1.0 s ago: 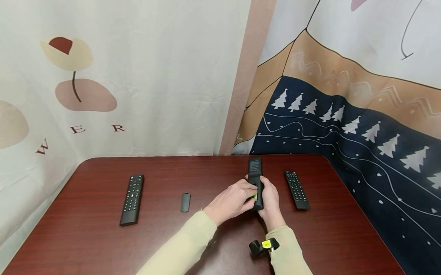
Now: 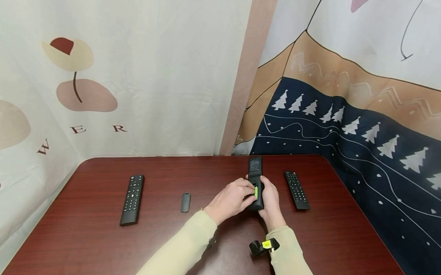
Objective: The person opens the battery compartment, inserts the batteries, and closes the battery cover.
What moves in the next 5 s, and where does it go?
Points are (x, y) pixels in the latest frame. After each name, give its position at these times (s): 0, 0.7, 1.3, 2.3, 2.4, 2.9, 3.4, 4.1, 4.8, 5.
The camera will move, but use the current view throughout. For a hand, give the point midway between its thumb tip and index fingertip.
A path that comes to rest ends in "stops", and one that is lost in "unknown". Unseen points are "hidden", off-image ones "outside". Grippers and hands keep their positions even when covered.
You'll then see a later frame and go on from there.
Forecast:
left hand: (250, 198) (248, 199) (243, 199) (233, 196) (229, 196) (213, 194) (201, 196) (186, 198) (182, 203) (181, 203)

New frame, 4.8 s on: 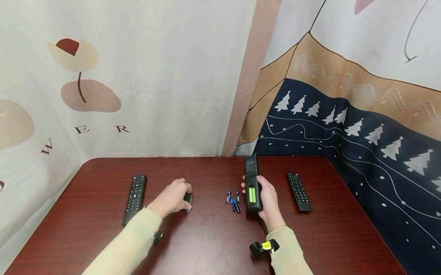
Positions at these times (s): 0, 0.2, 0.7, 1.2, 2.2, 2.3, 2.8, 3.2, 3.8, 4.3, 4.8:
small narrow black battery cover: (189, 202) (189, 202) (192, 201) (198, 198) (214, 195) (215, 195) (222, 194) (227, 192) (235, 191) (239, 193) (243, 194)
left hand: (184, 203) (183, 203) (187, 199) (194, 193) (209, 190) (210, 190) (217, 187) (222, 185) (230, 185) (234, 186) (236, 188)

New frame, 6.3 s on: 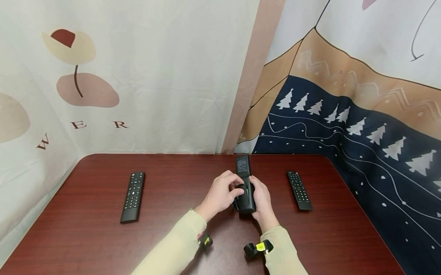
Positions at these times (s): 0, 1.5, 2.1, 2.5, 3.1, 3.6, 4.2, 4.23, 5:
black remote with white buttons: (245, 183) (246, 183) (246, 183) (248, 182) (253, 183) (255, 183) (260, 184) (261, 184) (267, 186)
small narrow black battery cover: (245, 193) (245, 194) (245, 194) (247, 195) (253, 195) (256, 196) hidden hidden hidden
left hand: (238, 188) (239, 189) (238, 187) (233, 188) (218, 184) (206, 183) (189, 181) (188, 181) (163, 181)
right hand: (243, 176) (243, 175) (243, 174) (245, 173) (249, 173) (250, 173) (252, 175) (253, 175) (260, 178)

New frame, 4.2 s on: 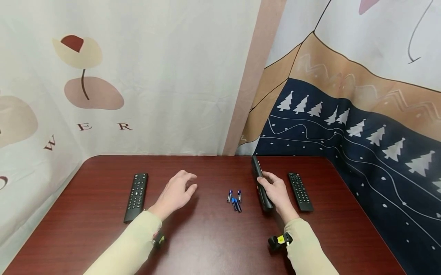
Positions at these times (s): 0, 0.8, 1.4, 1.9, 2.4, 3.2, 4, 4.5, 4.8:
black remote with white buttons: (262, 185) (268, 186) (273, 190) (275, 192) (277, 193) stops
long black remote with dark buttons: (136, 197) (136, 197) (136, 197) (136, 197) (135, 199) (136, 198) (139, 194) (142, 192) (144, 189)
left hand: (190, 182) (166, 181) (148, 180) (141, 181) (138, 182) (135, 185) (136, 182) (143, 179) (145, 176)
right hand: (254, 176) (261, 179) (264, 182) (268, 184) (270, 186) (271, 184) (268, 182) (264, 181) (261, 181)

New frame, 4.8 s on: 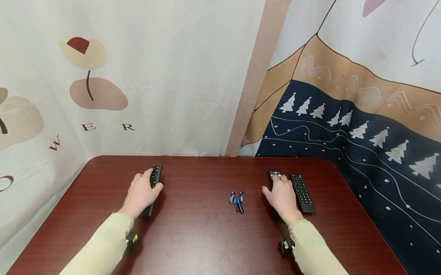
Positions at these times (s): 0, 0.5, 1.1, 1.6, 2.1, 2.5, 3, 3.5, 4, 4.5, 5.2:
long black remote with dark buttons: (152, 190) (161, 189) (170, 186) (178, 182) (184, 180) (190, 180) (196, 180) (202, 182) (206, 182) stops
wide curved black battery cover: hidden hidden hidden hidden hidden hidden hidden (197, 198) (202, 198) (207, 197) (208, 198)
left hand: (148, 177) (156, 173) (164, 170) (172, 168) (178, 166) (183, 165) (187, 165) (192, 164) (196, 165) (199, 164) (200, 164)
right hand: (263, 182) (259, 182) (254, 181) (250, 180) (247, 180) (246, 180) (243, 180) (240, 181) (232, 182) (220, 186) (206, 192)

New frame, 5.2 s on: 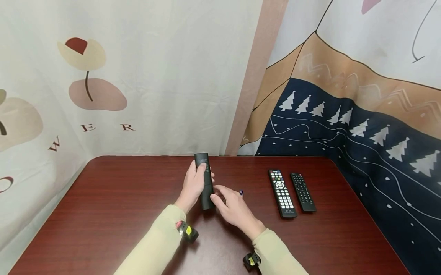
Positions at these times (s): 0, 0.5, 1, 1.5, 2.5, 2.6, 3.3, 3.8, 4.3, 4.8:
wide curved black battery cover: (207, 198) (208, 195) (210, 195) (210, 194) (209, 193) (210, 194) (210, 196) (210, 195) (211, 194) (218, 193)

